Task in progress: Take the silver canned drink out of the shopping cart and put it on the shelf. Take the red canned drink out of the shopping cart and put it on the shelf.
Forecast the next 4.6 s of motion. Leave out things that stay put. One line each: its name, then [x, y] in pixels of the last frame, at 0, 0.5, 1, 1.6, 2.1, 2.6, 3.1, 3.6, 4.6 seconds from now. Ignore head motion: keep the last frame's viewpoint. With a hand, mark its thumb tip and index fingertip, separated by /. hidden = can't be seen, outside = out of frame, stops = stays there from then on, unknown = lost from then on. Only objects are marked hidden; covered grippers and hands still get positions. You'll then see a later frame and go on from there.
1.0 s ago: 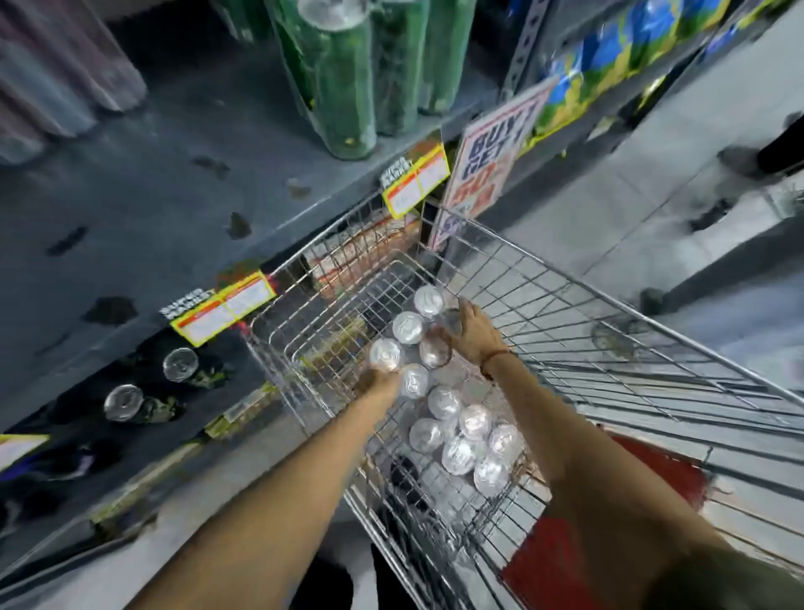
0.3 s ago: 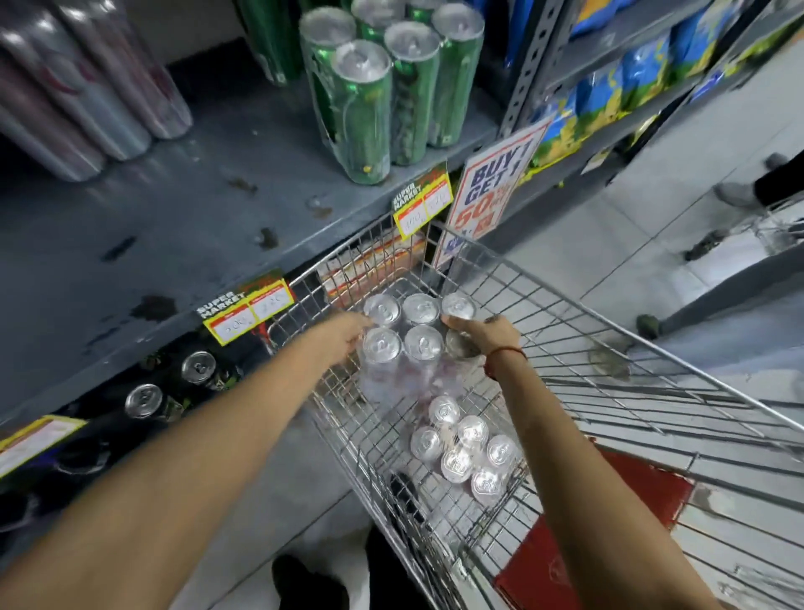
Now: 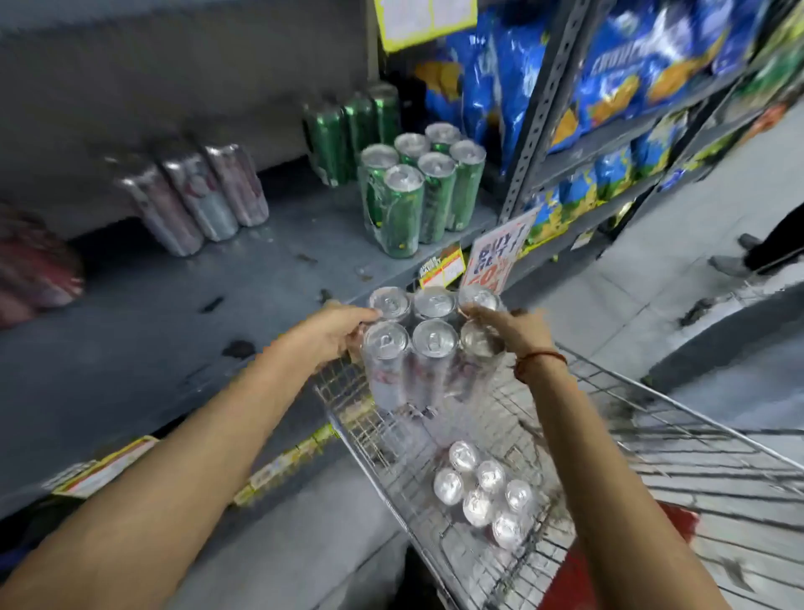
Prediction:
six-pack of silver cans: [431, 345] [286, 253] [244, 256] stops
six-pack of red cola cans: [485, 494] [485, 494] [485, 494] [485, 494] [485, 490] [480, 450] [317, 365] outside outside
left hand: [383, 319]/[376, 320] [229, 229]/[197, 228] [194, 230]/[177, 244] [448, 429]/[435, 399] [456, 478]/[439, 454] [456, 420]/[421, 410] [274, 331]/[250, 334] outside [9, 464]/outside
right hand: [462, 306]/[484, 318] [315, 194]/[347, 203] [270, 194]/[305, 218] [488, 444]/[503, 450] [506, 509]/[514, 525] [510, 445]/[525, 461] [375, 327]/[397, 330] [4, 332]/[70, 330] [57, 423]/[97, 356]

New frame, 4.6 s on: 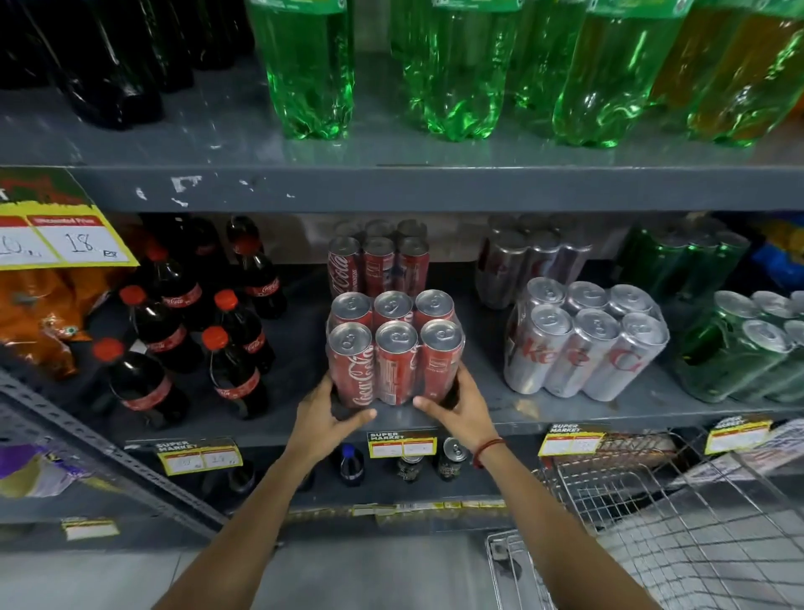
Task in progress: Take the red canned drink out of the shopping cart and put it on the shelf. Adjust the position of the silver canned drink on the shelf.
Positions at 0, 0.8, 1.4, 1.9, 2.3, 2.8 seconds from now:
left hand: [374, 411]/[345, 372] [361, 423]/[337, 384] [370, 432]/[321, 394] [547, 396]/[516, 345] [541, 402]/[505, 349] [546, 410]/[514, 362]
right hand: [413, 400]/[438, 363] [421, 418]/[444, 375] [456, 408]/[485, 373] [596, 396]/[639, 373] [585, 403]/[613, 371] [596, 408]/[624, 377]

